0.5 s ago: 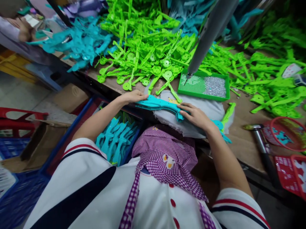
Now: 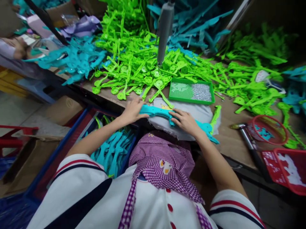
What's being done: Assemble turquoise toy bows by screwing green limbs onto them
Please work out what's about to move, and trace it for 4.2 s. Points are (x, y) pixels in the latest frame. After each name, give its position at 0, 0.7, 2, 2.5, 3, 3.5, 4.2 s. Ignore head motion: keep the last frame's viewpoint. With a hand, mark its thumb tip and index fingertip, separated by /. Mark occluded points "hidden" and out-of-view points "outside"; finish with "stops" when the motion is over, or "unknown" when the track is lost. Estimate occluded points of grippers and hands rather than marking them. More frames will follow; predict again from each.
turquoise toy bow shell: (169, 116) (175, 116) stops
grey electric screwdriver: (164, 32) (164, 32) (164, 32) (164, 32) (164, 32) (164, 32) (159, 21)
left hand: (149, 115)/(147, 104) (165, 115)/(169, 111) stops
right hand: (171, 119)/(168, 112) (172, 118)/(174, 108) (275, 114)/(270, 114) (194, 114)/(192, 117) (191, 115)/(190, 118) (190, 119)/(190, 114) (151, 27)/(153, 19)

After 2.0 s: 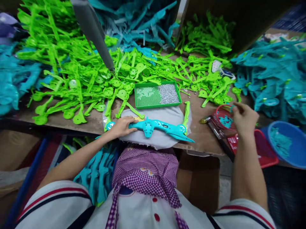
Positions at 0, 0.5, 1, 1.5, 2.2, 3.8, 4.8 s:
grey electric screwdriver: (94, 32) (94, 32) (94, 32) (94, 32) (78, 25) (146, 59) hidden
right hand: (230, 106)/(227, 105) (164, 123)/(163, 124) (161, 124)/(162, 126) (162, 126)/(161, 121) (68, 35)/(76, 21) (137, 64)/(137, 66) unknown

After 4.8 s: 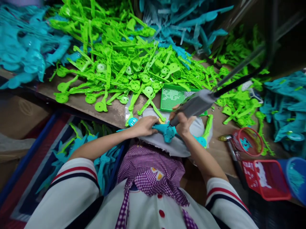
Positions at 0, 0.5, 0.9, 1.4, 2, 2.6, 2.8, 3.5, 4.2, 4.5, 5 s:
grey electric screwdriver: hidden (204, 80) (207, 84) (198, 86) (232, 127) (214, 138) (211, 141) (205, 69) (205, 70) (219, 65) (236, 121)

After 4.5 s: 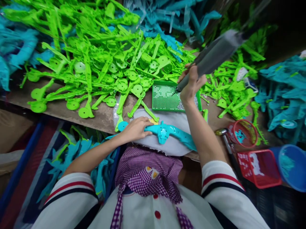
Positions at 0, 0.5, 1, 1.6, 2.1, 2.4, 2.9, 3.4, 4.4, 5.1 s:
grey electric screwdriver: (211, 58) (232, 123) (213, 123) (204, 54) (195, 60) (204, 59) (244, 128) (221, 125) (199, 57) (213, 55)
right hand: (197, 68)/(188, 71) (207, 131)/(195, 120) (190, 130)/(185, 123) (191, 66)/(184, 72) (182, 66)/(177, 70) (190, 63)/(182, 67) (217, 138)/(201, 124) (198, 132)/(190, 123) (185, 62)/(177, 64) (204, 58)/(185, 64)

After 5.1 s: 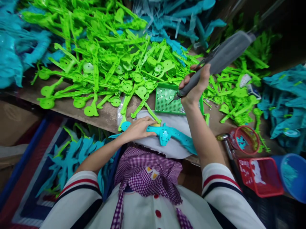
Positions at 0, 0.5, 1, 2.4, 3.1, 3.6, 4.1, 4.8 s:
grey electric screwdriver: (218, 62) (216, 74) (229, 76) (206, 59) (249, 135) (230, 137) (236, 151) (194, 65)
left hand: (155, 133)/(158, 123) (173, 118)/(172, 118) (187, 116)/(178, 112) (118, 133)/(114, 133) (118, 132)/(113, 133) (118, 131)/(114, 132) (116, 132)/(117, 132) (116, 132)/(114, 133)
right hand: (209, 64)/(190, 69) (197, 91)/(174, 88) (205, 92)/(187, 87) (195, 71)/(183, 67) (227, 142)/(209, 127) (213, 144)/(203, 134) (253, 164)/(216, 129) (183, 70)/(178, 72)

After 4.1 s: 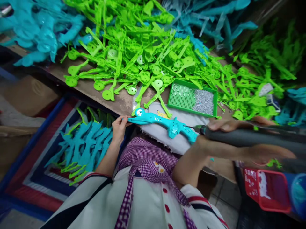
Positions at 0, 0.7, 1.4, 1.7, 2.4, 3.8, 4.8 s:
grey electric screwdriver: (258, 140) (220, 62) (235, 59) (178, 89) (143, 102) (207, 58) (203, 90)
left hand: (130, 118)/(129, 119) (130, 117)/(126, 120) (130, 118)/(128, 119) (130, 118)/(130, 119) (131, 118)/(130, 120) (143, 114)/(133, 109) (144, 113)/(135, 109)
right hand: (277, 151)/(238, 120) (207, 65)/(200, 68) (233, 64)/(215, 62) (170, 105)/(155, 94) (123, 114)/(125, 111) (196, 62)/(191, 66) (189, 100)/(172, 88)

